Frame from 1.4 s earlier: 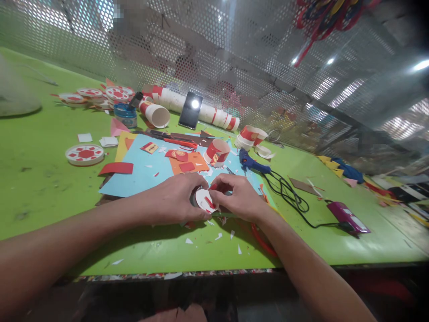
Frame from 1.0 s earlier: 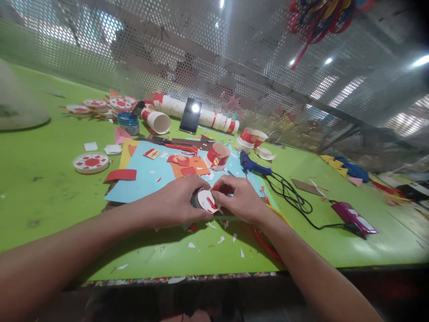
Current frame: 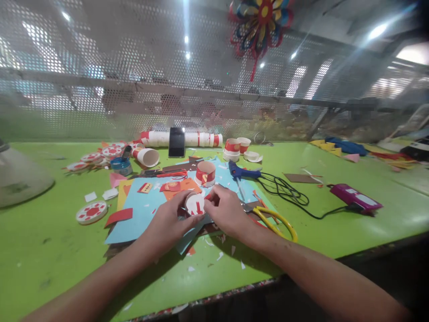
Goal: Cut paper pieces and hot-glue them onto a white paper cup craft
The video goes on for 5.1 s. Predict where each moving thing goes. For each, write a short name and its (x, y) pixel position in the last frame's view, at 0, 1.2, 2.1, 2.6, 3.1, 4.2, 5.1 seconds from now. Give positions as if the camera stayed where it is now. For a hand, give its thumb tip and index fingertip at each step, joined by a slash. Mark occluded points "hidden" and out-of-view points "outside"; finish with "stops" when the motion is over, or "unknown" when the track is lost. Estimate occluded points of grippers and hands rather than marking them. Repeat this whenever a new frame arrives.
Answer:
blue hot glue gun: (241, 173) (241, 173) (241, 173) (241, 173) (246, 163) (223, 197) (222, 196)
left hand: (202, 215)/(199, 198) (197, 208)/(193, 186) (200, 211)/(195, 192) (200, 209)/(193, 193) (198, 210)/(191, 192) (201, 218)/(196, 212) (199, 218)/(196, 213)
right hand: (208, 202)/(210, 205) (200, 196)/(205, 205) (238, 193)/(240, 198) (252, 181)/(246, 172) (248, 171)/(245, 165) (224, 205)/(227, 205) (224, 204)/(227, 204)

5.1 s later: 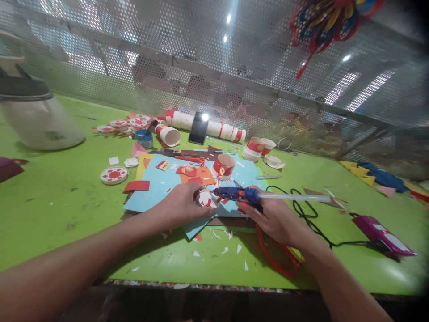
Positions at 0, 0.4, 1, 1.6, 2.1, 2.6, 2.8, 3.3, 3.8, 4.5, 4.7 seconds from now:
blue hot glue gun: (240, 194) (240, 194) (239, 194) (239, 195) (242, 193) (272, 166) (267, 170) (253, 173) (256, 177) stops
left hand: (213, 209)/(208, 203) (213, 209)/(210, 203) (214, 209)/(210, 203) (214, 209)/(209, 203) (216, 208)/(210, 201) (217, 209)/(208, 193) (216, 208)/(210, 191) (217, 211)/(210, 191) (215, 211)/(210, 194) (210, 215)/(210, 204) (210, 216)/(210, 204)
right hand: (241, 202)/(243, 203) (242, 203)/(244, 204) (241, 202)/(243, 205) (241, 204)/(243, 204) (244, 201)/(246, 203) (269, 172)/(270, 173) (264, 175)/(266, 170) (256, 179)/(255, 170) (233, 190)/(230, 192) (215, 209)/(215, 212) (215, 210)/(216, 212)

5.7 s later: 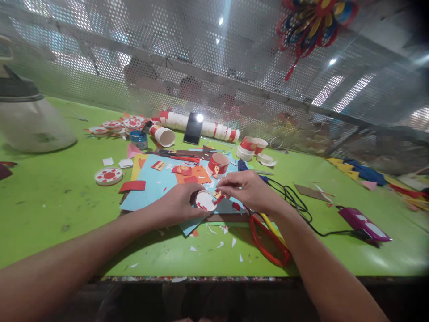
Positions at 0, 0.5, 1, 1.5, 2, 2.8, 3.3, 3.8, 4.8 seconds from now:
small red paper strip: (217, 189) (209, 189) (208, 189) (207, 189) (208, 189) (209, 190) hidden hidden hidden
right hand: (222, 189)/(217, 192) (213, 194)/(207, 189) (212, 194)/(203, 186) (214, 193)/(203, 188) (214, 193)/(204, 191) (213, 194)/(209, 187) (212, 197)/(200, 182) (213, 197)/(200, 184) (211, 196)/(212, 199)

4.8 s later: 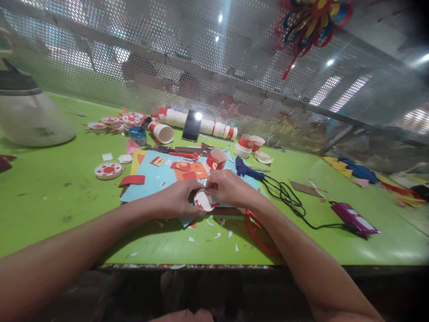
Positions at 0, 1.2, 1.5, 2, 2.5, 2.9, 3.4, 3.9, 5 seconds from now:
white and red paper cup craft: (204, 200) (202, 188) (203, 187) (201, 186) stops
blue hot glue gun: (246, 170) (246, 170) (243, 168) (249, 162) (270, 147) (236, 177) (228, 178) stops
left hand: (205, 211)/(208, 198) (207, 197)/(205, 179) (207, 196)/(205, 180) (209, 196)/(206, 181) (207, 194)/(203, 179) (205, 195)/(203, 185) (207, 197)/(204, 188) (208, 193)/(205, 185) (209, 192)/(205, 186)
right hand: (208, 190)/(210, 193) (256, 155)/(254, 155) (253, 174)/(248, 168) (253, 170)/(250, 162) (267, 152)/(257, 164) (236, 187)/(241, 195) (227, 188)/(235, 195) (227, 187)/(235, 197) (228, 188)/(230, 191)

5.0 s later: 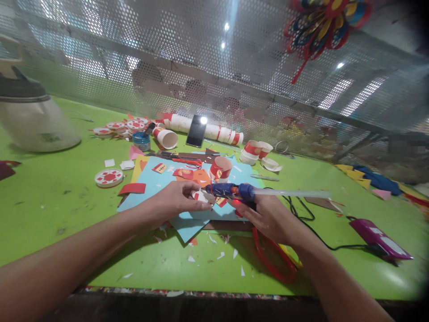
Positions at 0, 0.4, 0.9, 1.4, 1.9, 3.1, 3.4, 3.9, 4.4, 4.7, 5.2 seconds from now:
white and red paper cup craft: (202, 197) (203, 197) (202, 197) (202, 197) (205, 197) (204, 202) (203, 203) (199, 207) (200, 207) (205, 207) (207, 208)
blue hot glue gun: (234, 191) (234, 192) (234, 193) (235, 193) (247, 180) (248, 174) (254, 179) stops
left hand: (212, 207)/(208, 197) (213, 206)/(209, 197) (212, 206)/(207, 197) (212, 206)/(209, 197) (214, 206)/(207, 197) (209, 216)/(214, 199) (209, 218)/(214, 202) (206, 223)/(211, 210) (207, 223)/(211, 210) (208, 222)/(217, 207) (211, 220)/(218, 204)
right hand: (234, 202)/(236, 205) (233, 203)/(234, 202) (232, 203)/(235, 205) (235, 203)/(235, 203) (244, 190)/(247, 197) (252, 174)/(248, 172) (209, 199)/(206, 202) (202, 209)/(203, 211) (203, 209)/(207, 211) (215, 194)/(214, 195) (217, 192)/(218, 190)

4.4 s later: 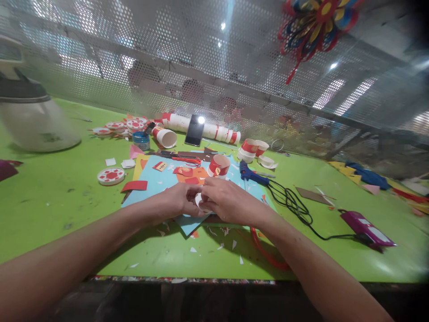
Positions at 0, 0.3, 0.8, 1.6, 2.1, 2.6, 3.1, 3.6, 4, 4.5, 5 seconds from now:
white and red paper cup craft: (200, 201) (205, 201) (208, 201) (208, 202) (209, 203) (208, 203) (208, 203) (208, 206) stops
left hand: (208, 215)/(211, 204) (209, 214)/(217, 201) (212, 213)/(217, 198) (211, 214)/(217, 200) (212, 214)/(218, 200) (211, 216)/(216, 203) (212, 216)/(217, 203) (212, 218)/(215, 206) stops
right hand: (204, 204)/(207, 205) (215, 188)/(214, 190) (216, 187)/(217, 185) (211, 189)/(211, 189) (214, 189)/(211, 191) (213, 190)/(210, 191) (215, 188)/(212, 189) (217, 195)/(212, 198) (213, 194)/(214, 197) (217, 194)/(214, 201) (216, 196)/(212, 201)

